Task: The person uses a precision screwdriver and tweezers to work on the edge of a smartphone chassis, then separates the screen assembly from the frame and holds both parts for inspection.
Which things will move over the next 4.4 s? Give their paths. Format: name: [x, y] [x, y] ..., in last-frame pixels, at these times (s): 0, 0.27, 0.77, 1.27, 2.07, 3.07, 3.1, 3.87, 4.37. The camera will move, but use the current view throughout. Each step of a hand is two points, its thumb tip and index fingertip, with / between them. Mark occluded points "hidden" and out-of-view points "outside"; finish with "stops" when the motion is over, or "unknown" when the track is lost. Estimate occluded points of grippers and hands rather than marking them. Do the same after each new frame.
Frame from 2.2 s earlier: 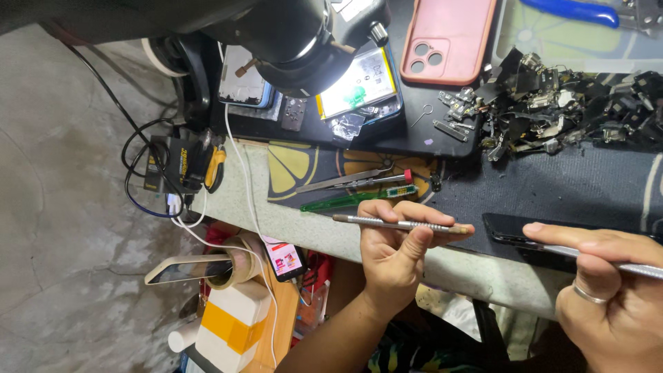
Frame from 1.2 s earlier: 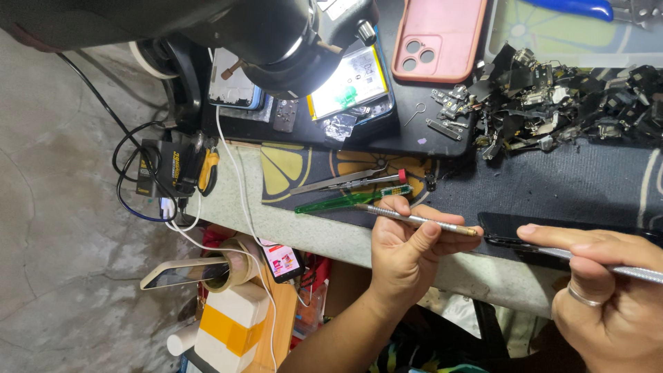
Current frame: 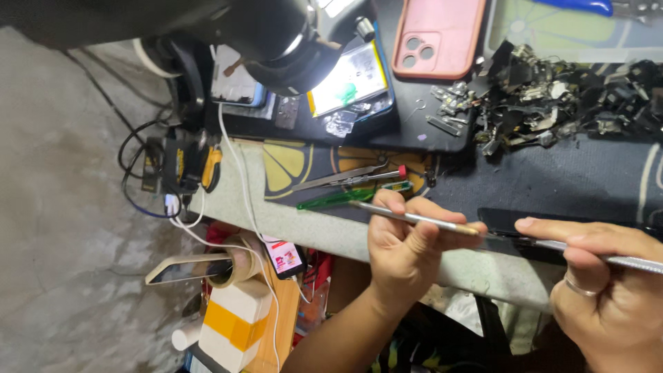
knurled metal precision tool with brass tip: [416, 219] [377, 230] [403, 256] [413, 219] [398, 230] [421, 216] [421, 216] [493, 261] [535, 273]
slim silver metal pry tool: [606, 258] [602, 257] [604, 254] [604, 258] [606, 258] [613, 258] [614, 259] [607, 241] [631, 257]
black smartphone: [570, 228] [567, 232] [572, 231] [577, 230] [579, 232] [587, 234] [589, 234] [610, 248] [637, 266]
left hand: [422, 227]/[403, 210] [399, 236]/[371, 221] [441, 253]/[407, 245] [432, 222]/[405, 210] [427, 234]/[391, 222] [433, 214]/[411, 204] [433, 214]/[412, 203] [508, 254]/[513, 224] [528, 260]/[524, 255]
right hand: [555, 245]/[577, 239] [558, 239]/[567, 237] [548, 238]/[562, 230] [545, 241]/[558, 230] [552, 243]/[564, 231] [551, 238]/[565, 228] [553, 239]/[567, 229] [553, 224]/[563, 224] [573, 235]/[592, 234]

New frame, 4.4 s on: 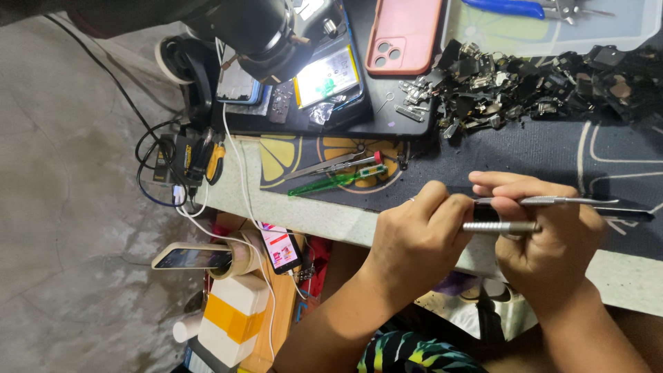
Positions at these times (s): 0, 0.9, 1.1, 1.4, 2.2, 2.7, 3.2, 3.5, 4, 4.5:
knurled metal precision tool with brass tip: [477, 227] [447, 204] [447, 202] [420, 197] [335, 198] [363, 223] [369, 229] [374, 234] [384, 230] [381, 193]
slim silver metal pry tool: [541, 201] [539, 199] [537, 198] [540, 193] [542, 226] [528, 240] [530, 255] [506, 257] [538, 242] [555, 196]
black smartphone: [549, 210] [537, 207] [535, 205] [535, 200] [512, 198] [507, 200] [514, 210] [510, 211] [514, 196] [535, 203]
left hand: [473, 218]/[466, 210] [448, 206]/[433, 193] [448, 203]/[433, 190] [424, 193]/[407, 180] [317, 187]/[362, 202] [388, 227]/[385, 217] [396, 231]/[392, 221] [403, 237]/[398, 225] [414, 226]/[409, 218] [395, 194]/[396, 188]
right hand: [496, 186]/[514, 186] [491, 190]/[514, 187] [488, 190]/[511, 187] [488, 185]/[507, 187] [500, 209]/[520, 207] [494, 235]/[521, 219] [500, 251]/[528, 241] [497, 250]/[518, 241] [487, 241]/[508, 223] [515, 184]/[528, 191]

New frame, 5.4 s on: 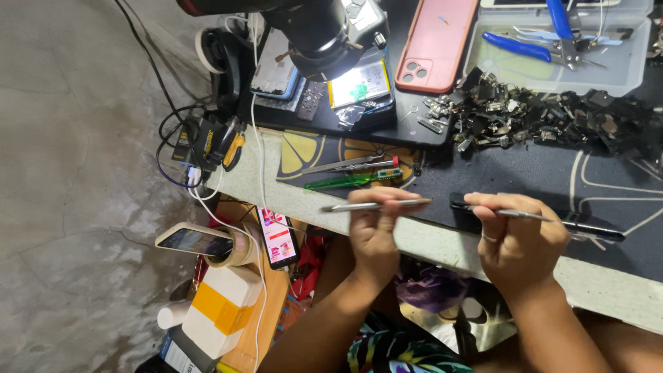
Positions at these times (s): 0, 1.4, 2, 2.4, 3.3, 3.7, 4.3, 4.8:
knurled metal precision tool with brass tip: [377, 205] [438, 224] [369, 200] [383, 201] [411, 202] [422, 198] [358, 187] [401, 287]
slim silver metal pry tool: [510, 213] [632, 201] [632, 226] [619, 236] [630, 243] [626, 242] [627, 236] [633, 237]
black smartphone: [537, 218] [500, 206] [504, 205] [504, 216] [506, 224] [506, 219] [490, 207] [487, 206]
left hand: [391, 203]/[390, 199] [436, 213]/[463, 192] [380, 205]/[415, 203] [448, 205]/[412, 186] [466, 215]/[429, 194] [476, 215]/[433, 188] [417, 202]/[396, 187] [442, 287]/[464, 238]
right hand: [475, 198]/[495, 199] [634, 209]/[618, 204] [639, 235]/[625, 222] [637, 239]/[623, 228] [630, 245]/[617, 231] [617, 239]/[608, 238] [623, 245]/[611, 232] [609, 240]/[593, 213]

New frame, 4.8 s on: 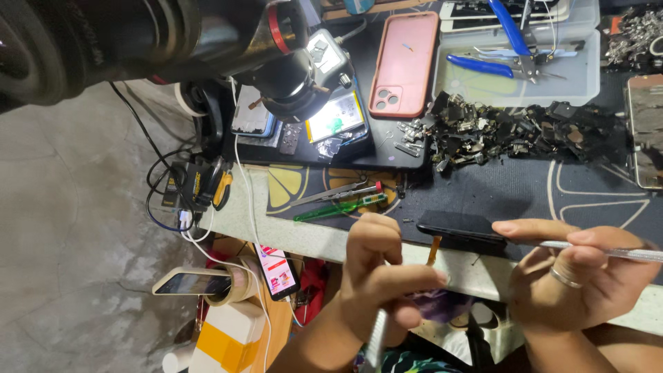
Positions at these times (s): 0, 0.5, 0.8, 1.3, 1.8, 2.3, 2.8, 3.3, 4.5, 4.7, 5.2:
knurled metal precision tool with brass tip: [379, 326] [359, 267] [372, 259] [379, 259] [382, 297] [392, 301] [331, 236] [338, 228] [348, 218] [347, 221] [351, 234]
slim silver metal pry tool: [601, 251] [593, 259] [577, 259] [579, 263] [588, 255] [563, 259] [542, 246] [533, 242] [533, 267] [533, 266] [537, 271]
left hand: [415, 325]/[436, 270] [416, 251]/[403, 258] [421, 250]/[402, 244] [427, 252]/[419, 257] [429, 263]/[417, 280] [434, 270]/[425, 287] [377, 233]/[350, 223] [383, 229]/[354, 218] [389, 233]/[365, 216] [387, 234]/[361, 216] [385, 242]/[361, 229]
right hand: [578, 256]/[563, 228] [566, 252]/[563, 229] [573, 276]/[577, 249] [553, 251]/[517, 242] [602, 261]/[570, 266] [555, 242]/[532, 239] [528, 237]/[502, 257] [532, 238]/[539, 227] [544, 269]/[509, 257] [547, 270]/[503, 266] [549, 271]/[504, 272]

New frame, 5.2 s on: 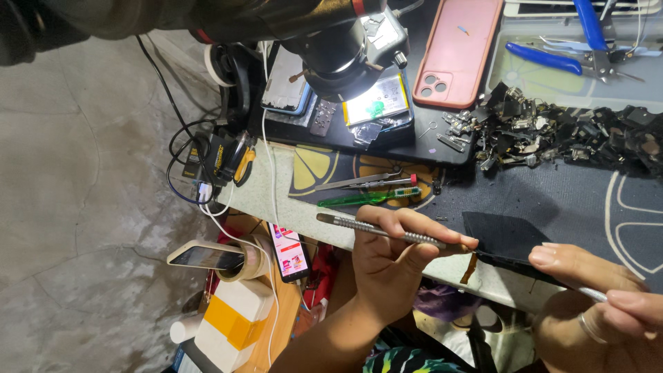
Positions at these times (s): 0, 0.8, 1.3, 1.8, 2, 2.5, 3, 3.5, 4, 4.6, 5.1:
knurled metal precision tool with brass tip: [392, 232] [396, 224] [410, 229] [511, 289] [517, 300] [475, 289] [407, 285] [420, 187] [374, 236] [399, 228] [409, 228]
slim silver metal pry tool: [599, 296] [614, 304] [617, 309] [619, 316] [620, 315] [618, 312] [622, 308] [624, 307] [620, 308] [623, 313] [625, 314]
left hand: [430, 245]/[402, 227] [416, 236]/[397, 215] [431, 232]/[442, 220] [460, 254]/[477, 249] [468, 245]/[474, 240] [460, 239]/[466, 229] [437, 224]/[429, 226] [421, 204]/[410, 198] [415, 251]/[391, 236] [433, 241]/[401, 219] [437, 241]/[409, 221]
right hand: [621, 301]/[554, 291] [615, 281]/[558, 292] [568, 268]/[548, 281] [521, 299]/[530, 269] [512, 302]/[550, 267] [535, 279]/[545, 275] [573, 258]/[545, 274] [556, 267]/[548, 273] [547, 272]/[542, 269] [544, 276]/[540, 271] [543, 275]/[546, 276]

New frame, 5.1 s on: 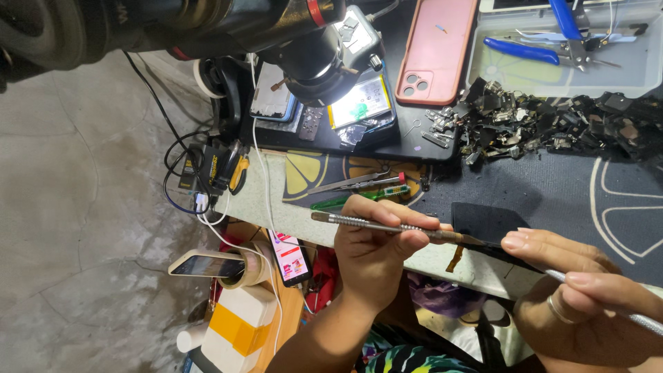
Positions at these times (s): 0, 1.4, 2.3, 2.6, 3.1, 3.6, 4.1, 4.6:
knurled metal precision tool with brass tip: [392, 227] [471, 294] [478, 296] [474, 305] [467, 291] [455, 255] [498, 117] [492, 111]
slim silver metal pry tool: [606, 303] [593, 317] outside outside [566, 270] [564, 279] [586, 202] [603, 205]
black smartphone: [493, 229] [485, 231] [495, 240] [493, 247] [485, 246] [476, 218] [542, 218] [550, 215]
left hand: [419, 238]/[393, 220] [506, 284]/[468, 240] [511, 269]/[474, 235] [511, 278]/[470, 244] [529, 291]/[455, 240] [516, 258]/[462, 212] [565, 163]/[549, 110] [540, 153]/[541, 113]
right hand: [527, 268]/[529, 268] [515, 282]/[542, 266] outside/[641, 261] [609, 226]/[604, 212] [515, 258]/[518, 247] [513, 242]/[529, 232] [533, 222]/[543, 180] [559, 220]/[577, 179]

